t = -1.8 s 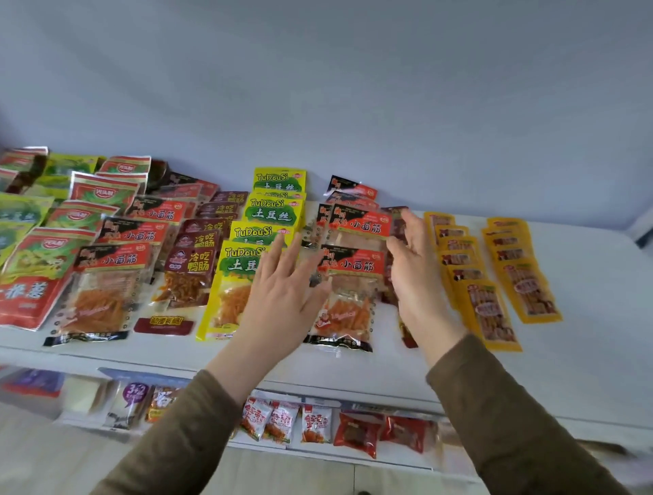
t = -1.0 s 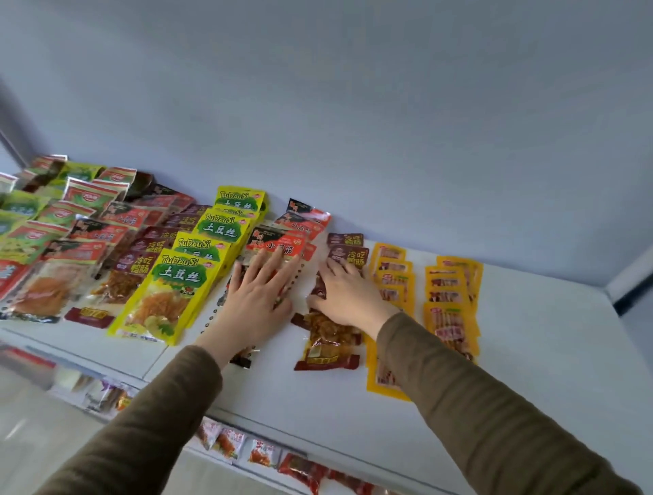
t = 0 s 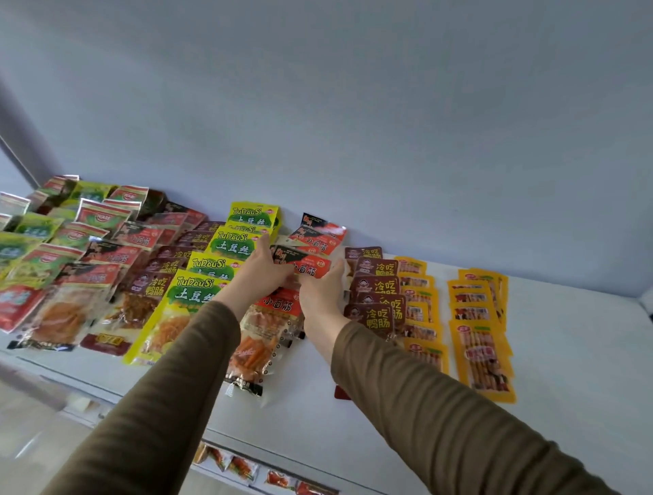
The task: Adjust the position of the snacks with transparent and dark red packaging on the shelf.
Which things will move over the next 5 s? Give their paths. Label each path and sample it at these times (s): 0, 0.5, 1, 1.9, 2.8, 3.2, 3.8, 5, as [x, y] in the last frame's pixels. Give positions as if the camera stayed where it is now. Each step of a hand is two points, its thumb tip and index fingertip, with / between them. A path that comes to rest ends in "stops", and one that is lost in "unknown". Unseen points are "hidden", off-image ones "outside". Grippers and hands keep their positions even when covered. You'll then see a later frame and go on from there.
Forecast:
row of clear snack packets with red-black tops: [284, 296] [283, 302] [287, 306] [285, 298] [280, 289] [276, 292] [270, 297] [275, 289]
left hand: [291, 269]/[266, 232] [287, 272]/[271, 246] [315, 275]/[306, 246] [303, 321]/[302, 281] [316, 310]/[317, 279] [312, 300]/[309, 268] [266, 355]/[259, 311] [296, 335]/[292, 296]
right hand: [306, 271]/[344, 255] [310, 273]/[334, 251] [330, 234]/[330, 241] [297, 239]/[321, 239] [327, 234]/[322, 221] [319, 227]/[321, 227] [305, 318]/[285, 280] [319, 248]/[339, 230]

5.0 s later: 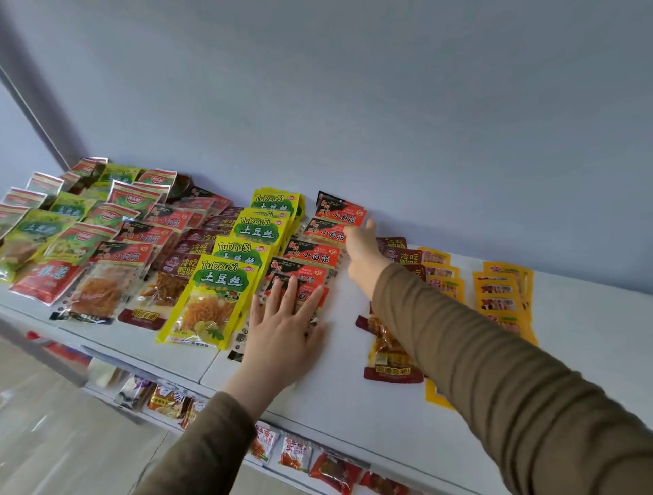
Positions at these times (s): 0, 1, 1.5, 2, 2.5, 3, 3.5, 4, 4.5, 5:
row of dark red snack packets: [390, 316] [390, 316] [390, 316] [390, 316] [405, 307] [395, 311] [375, 307] [375, 310] [381, 301] [384, 311]
row of small yellow snack packets: [444, 286] [444, 286] [444, 286] [444, 286] [478, 339] [469, 334] stops
left hand: [326, 317]/[321, 280] [318, 315]/[316, 281] [300, 307]/[282, 274] [403, 302]/[387, 265] [411, 292]/[406, 269] [392, 288]/[382, 253] [387, 322]/[379, 288] [394, 328]/[378, 290] [389, 311]/[375, 272] [350, 323]/[347, 291]
right hand: [347, 235]/[365, 218] [338, 243]/[348, 222] [290, 272]/[284, 254] [445, 260]/[430, 251] [433, 293]/[429, 270] [427, 268]/[427, 246] [385, 243]/[398, 241] [372, 255]/[366, 249] [396, 243]/[391, 232] [381, 328]/[382, 295]

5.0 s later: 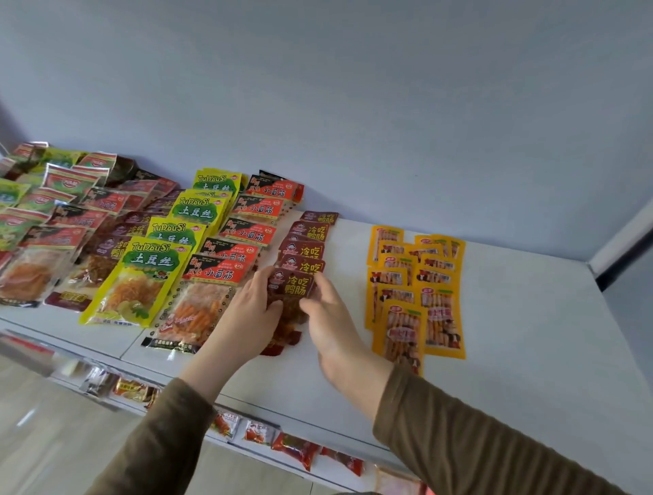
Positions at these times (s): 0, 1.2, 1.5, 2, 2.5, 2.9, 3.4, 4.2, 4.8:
row of dark red snack packets: [294, 281] [281, 303] [282, 302] [283, 299] [283, 299] [284, 301] [275, 301] [286, 299] [291, 299]
left hand: [277, 297]/[276, 266] [281, 286]/[268, 251] [289, 266]/[268, 236] [293, 265]/[272, 237] [287, 261]/[260, 238] [289, 263]/[263, 236] [274, 266]/[254, 237] [287, 255]/[263, 235] [272, 262]/[269, 232]
right hand: [303, 300]/[310, 268] [288, 303]/[288, 278] [299, 276]/[300, 261] [302, 274]/[306, 253] [302, 276]/[306, 251] [298, 277]/[308, 253] [281, 284]/[292, 252] [306, 272]/[306, 251] [329, 273]/[336, 252]

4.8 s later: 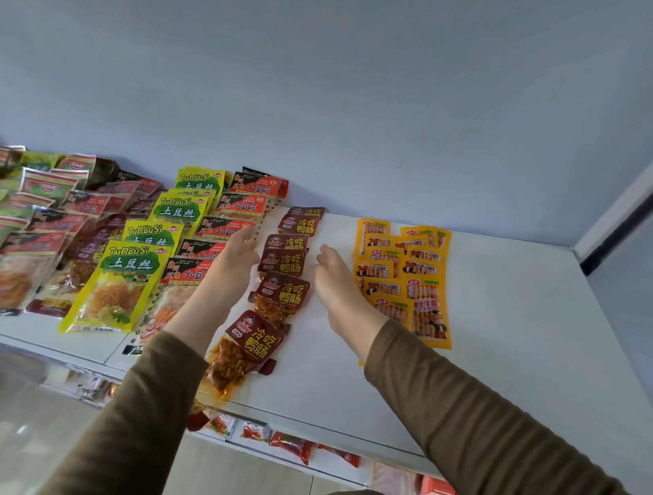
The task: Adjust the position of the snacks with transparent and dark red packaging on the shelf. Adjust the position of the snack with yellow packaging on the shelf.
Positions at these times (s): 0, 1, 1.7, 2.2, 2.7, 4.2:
row of dark red snack packets: [278, 296] [272, 297] [273, 297] [272, 294] [278, 283] [279, 281]
row of small yellow snack packets: [381, 290] [381, 290] [381, 290] [381, 290] [381, 290] [345, 290]
row of small yellow snack packets: [425, 286] [425, 286] [425, 286] [425, 286] [425, 286] [454, 290]
left hand: [256, 260]/[253, 230] [289, 309]/[247, 277] [275, 316]/[246, 277] [268, 280]/[250, 247] [279, 273]/[260, 233] [366, 272]/[365, 244]
right hand: [314, 268]/[321, 247] [300, 292]/[304, 263] [298, 314]/[304, 279] [295, 283]/[305, 258] [290, 270]/[302, 248] [432, 256]/[422, 244]

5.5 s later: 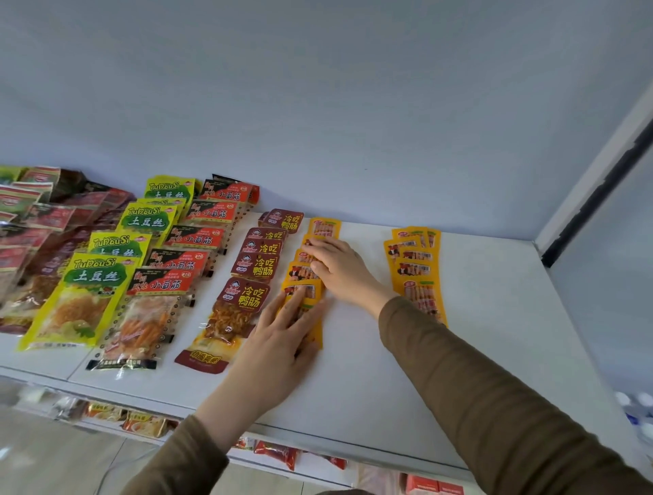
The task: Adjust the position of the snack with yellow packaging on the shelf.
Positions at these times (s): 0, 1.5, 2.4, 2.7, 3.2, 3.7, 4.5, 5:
row of small yellow snack packets: [306, 283] [298, 294] stops
row of small yellow snack packets: [416, 278] [416, 278] [405, 293] [357, 293] [358, 305] [360, 310] stops
left hand: [318, 339]/[324, 295] [249, 336]/[232, 292] [434, 303]/[429, 262] [375, 296]/[380, 266] [382, 277]/[367, 243] [380, 261]/[367, 232] [351, 277]/[354, 259] [358, 321]/[362, 283]
right hand: [314, 258]/[304, 243] [303, 230]/[297, 222] [409, 253]/[399, 242] [358, 248]/[352, 236] [381, 237]/[369, 227] [394, 241]/[379, 223] [397, 261]/[387, 241] [398, 281]/[399, 268]

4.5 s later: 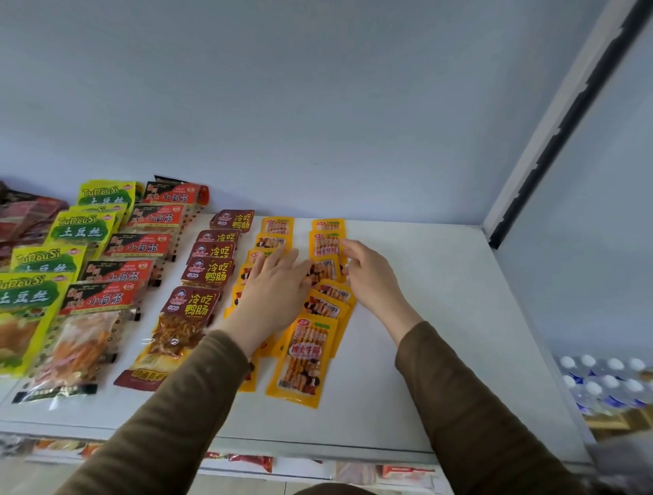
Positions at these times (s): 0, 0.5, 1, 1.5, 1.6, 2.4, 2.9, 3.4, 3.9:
row of small yellow snack packets: [250, 288] [250, 288] [250, 288] [250, 288] [250, 288] [250, 288] [250, 288] [250, 288] [254, 304]
left hand: [307, 273]/[311, 255] [314, 319]/[317, 279] [339, 342]/[326, 296] [330, 353]/[315, 301] [326, 353]/[316, 302] [336, 371]/[336, 320] [341, 347]/[315, 303] [329, 359]/[307, 305] [267, 319]/[259, 276]
right hand: [352, 254]/[343, 235] [355, 274]/[356, 261] [335, 277]/[335, 247] [343, 277]/[340, 254] [356, 282]/[352, 260] [355, 306]/[362, 272] [357, 309]/[354, 283] [341, 330]/[346, 296] [309, 308]/[317, 272]

